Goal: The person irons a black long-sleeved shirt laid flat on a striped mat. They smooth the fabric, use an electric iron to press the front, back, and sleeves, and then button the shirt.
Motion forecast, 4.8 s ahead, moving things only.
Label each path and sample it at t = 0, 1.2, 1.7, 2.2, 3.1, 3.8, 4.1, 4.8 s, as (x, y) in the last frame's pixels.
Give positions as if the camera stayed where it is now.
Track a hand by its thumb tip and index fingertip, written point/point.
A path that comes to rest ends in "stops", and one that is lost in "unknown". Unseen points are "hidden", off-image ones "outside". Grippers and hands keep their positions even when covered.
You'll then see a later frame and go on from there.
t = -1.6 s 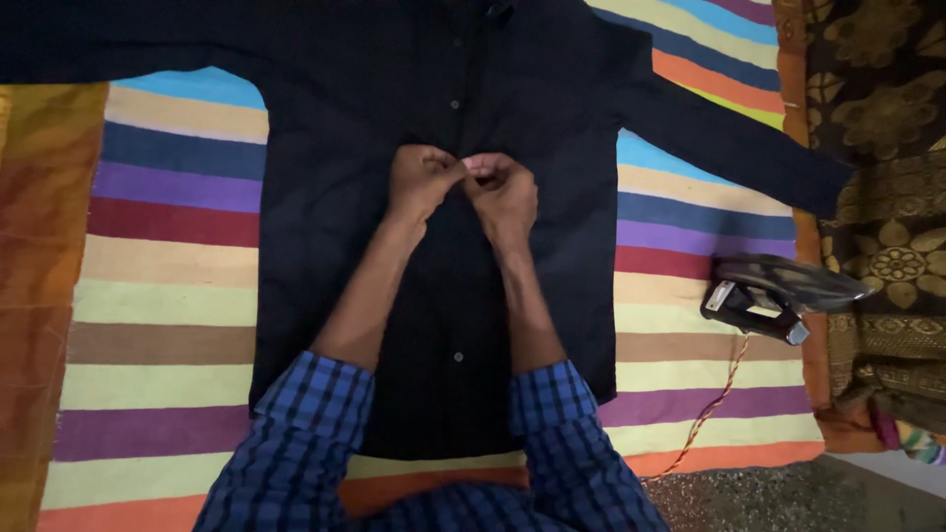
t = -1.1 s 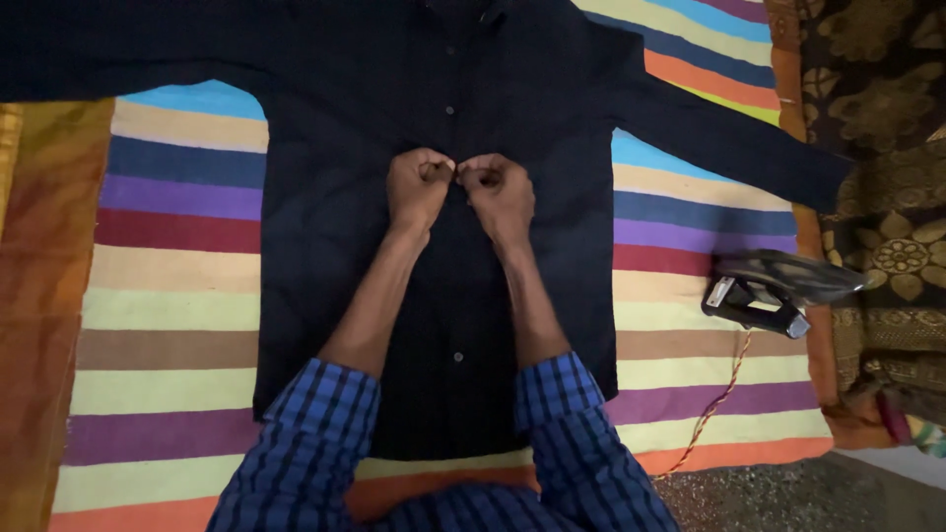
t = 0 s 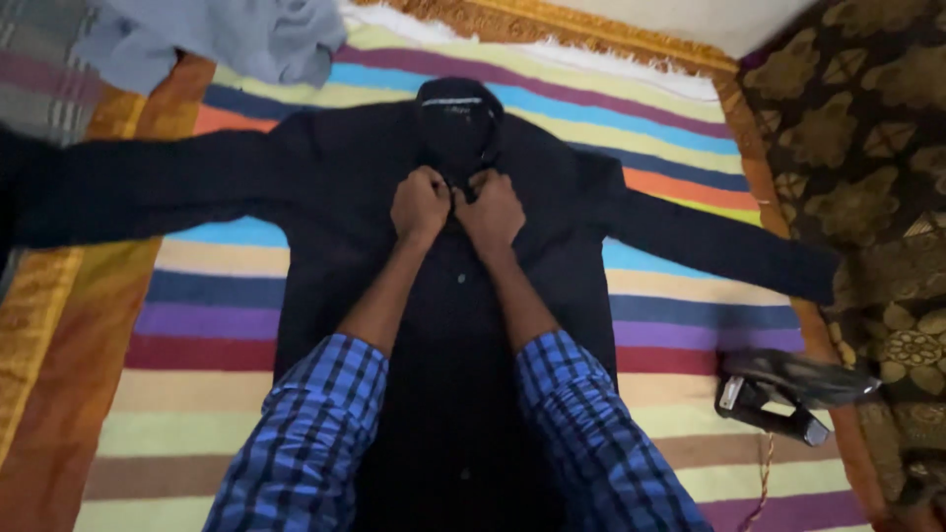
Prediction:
right hand: (458, 190)/(475, 183) (467, 161)/(467, 162) (459, 161)/(460, 164) (460, 161)/(456, 163) (449, 174)/(457, 169) (445, 180)/(451, 167) (444, 175)/(451, 166) (454, 175)/(458, 164)

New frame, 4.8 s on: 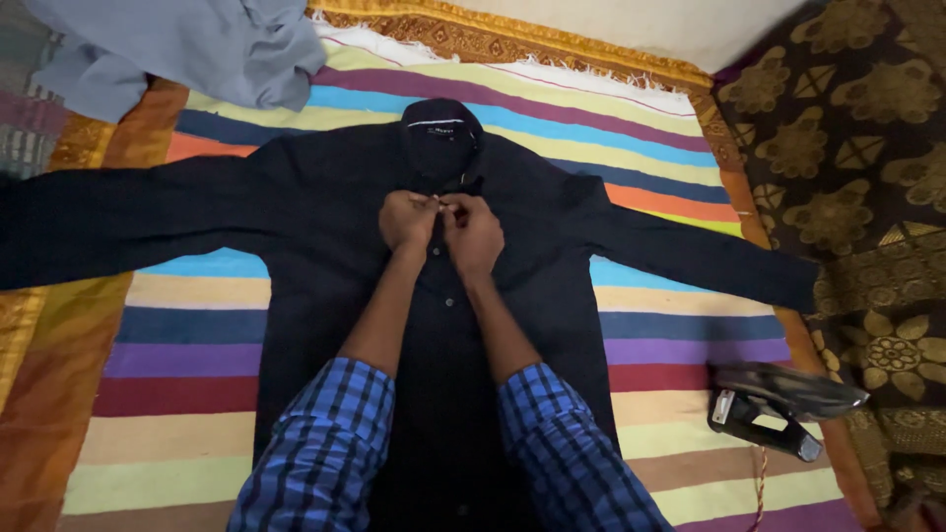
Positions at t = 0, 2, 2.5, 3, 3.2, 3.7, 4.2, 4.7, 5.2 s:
black long-sleeved shirt: (438, 325) (421, 322) (412, 335) (389, 358) (385, 330) (364, 353) (428, 337) (423, 337) (438, 347)
right hand: (444, 209)/(448, 197) (789, 266)/(819, 271) (522, 130)/(537, 107) (365, 281)/(365, 258) (363, 283)/(364, 260) (352, 280)/(348, 260) (465, 315)/(466, 292) (366, 297)/(357, 264) (586, 154)/(572, 152)

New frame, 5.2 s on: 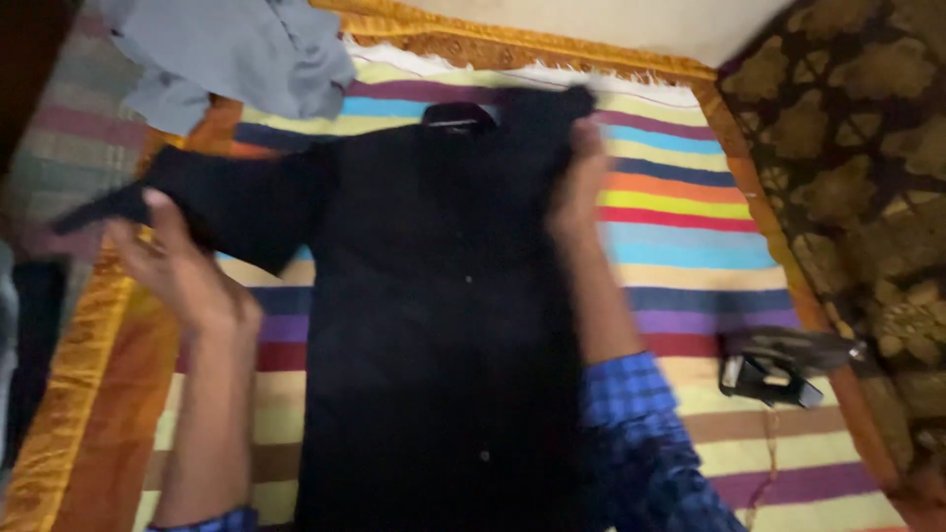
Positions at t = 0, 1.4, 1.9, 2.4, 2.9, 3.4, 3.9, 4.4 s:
black long-sleeved shirt: (451, 303) (451, 291) (447, 299) (425, 307) (402, 300) (410, 357) (402, 361) (448, 339)
left hand: (156, 202)/(113, 208) (336, 424)/(374, 389) (480, 256)/(477, 244) (519, 207)/(508, 200) (457, 346)/(448, 290) (331, 521)/(317, 490) outside/(254, 529) outside
right hand: (587, 123)/(574, 122) (593, 452)/(569, 430) (589, 313)/(594, 292) (597, 238)/(597, 232) (564, 381)/(595, 351) (360, 476)/(368, 437) (359, 507)/(384, 435) (477, 513)/(492, 471)

